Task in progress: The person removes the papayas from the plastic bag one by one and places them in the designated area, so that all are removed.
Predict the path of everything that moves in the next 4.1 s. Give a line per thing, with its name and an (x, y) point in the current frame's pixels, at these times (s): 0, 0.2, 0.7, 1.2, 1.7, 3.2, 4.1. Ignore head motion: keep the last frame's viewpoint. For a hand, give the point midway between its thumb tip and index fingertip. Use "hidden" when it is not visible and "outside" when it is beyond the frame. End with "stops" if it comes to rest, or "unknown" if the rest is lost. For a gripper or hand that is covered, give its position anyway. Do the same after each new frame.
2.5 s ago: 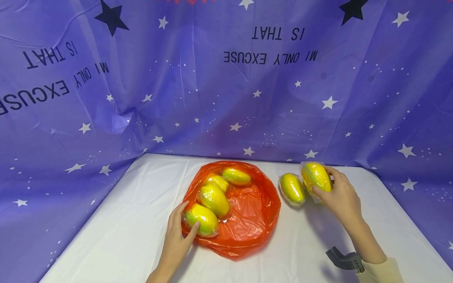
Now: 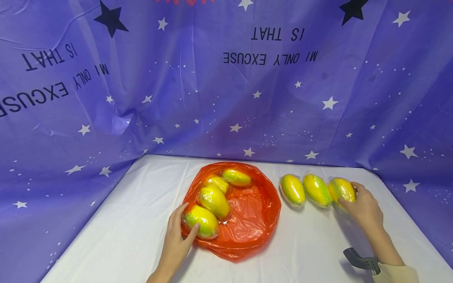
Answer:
right hand: (347, 193) (347, 194) (347, 195) (347, 196) (348, 197) (343, 188) (314, 191)

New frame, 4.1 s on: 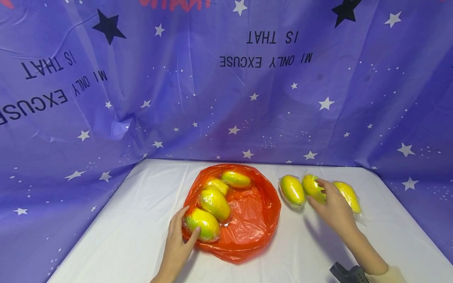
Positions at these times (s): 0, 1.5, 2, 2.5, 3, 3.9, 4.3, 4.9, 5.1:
right hand: (313, 191) (263, 201) (250, 202) (237, 207) (222, 211) (212, 214) (215, 208) (214, 204) (214, 204)

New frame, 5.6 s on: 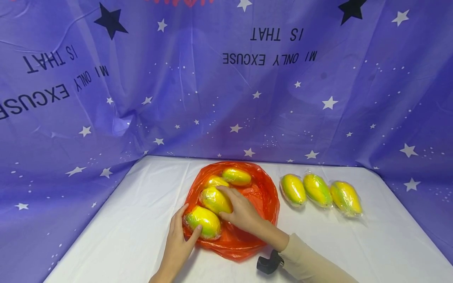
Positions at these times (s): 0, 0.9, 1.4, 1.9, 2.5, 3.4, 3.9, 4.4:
plastic-wrapped yellow papaya: (217, 201) (225, 203) (238, 203) (251, 200) (271, 205) (291, 212) (293, 216) (293, 218)
right hand: (217, 200) (226, 203) (238, 204) (253, 201) (273, 206) (293, 213) (295, 215) (294, 217)

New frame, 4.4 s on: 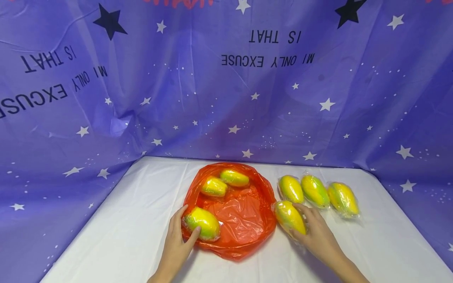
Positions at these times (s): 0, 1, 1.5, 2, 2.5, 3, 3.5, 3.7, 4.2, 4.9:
right hand: (292, 218) (292, 219) (291, 219) (288, 216) (271, 212) (245, 211) (221, 219) (214, 221) (204, 224) (203, 223)

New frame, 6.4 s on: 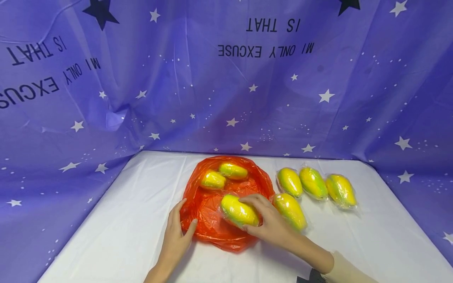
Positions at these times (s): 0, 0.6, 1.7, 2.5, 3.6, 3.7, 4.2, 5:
plastic-wrapped yellow papaya: (239, 212) (256, 209) (284, 202) (316, 200) (324, 207) (324, 207) (322, 210) (320, 212)
right hand: (240, 215) (257, 213) (287, 206) (319, 202) (326, 207) (325, 208) (324, 211) (322, 214)

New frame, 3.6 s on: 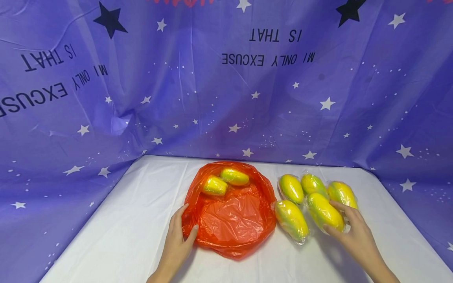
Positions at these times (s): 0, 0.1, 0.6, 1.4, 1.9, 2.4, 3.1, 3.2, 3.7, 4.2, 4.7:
right hand: (328, 215) (327, 215) (326, 219) (324, 222) (324, 222) (323, 219) (298, 200) (293, 197) (273, 186) (257, 179) (243, 180)

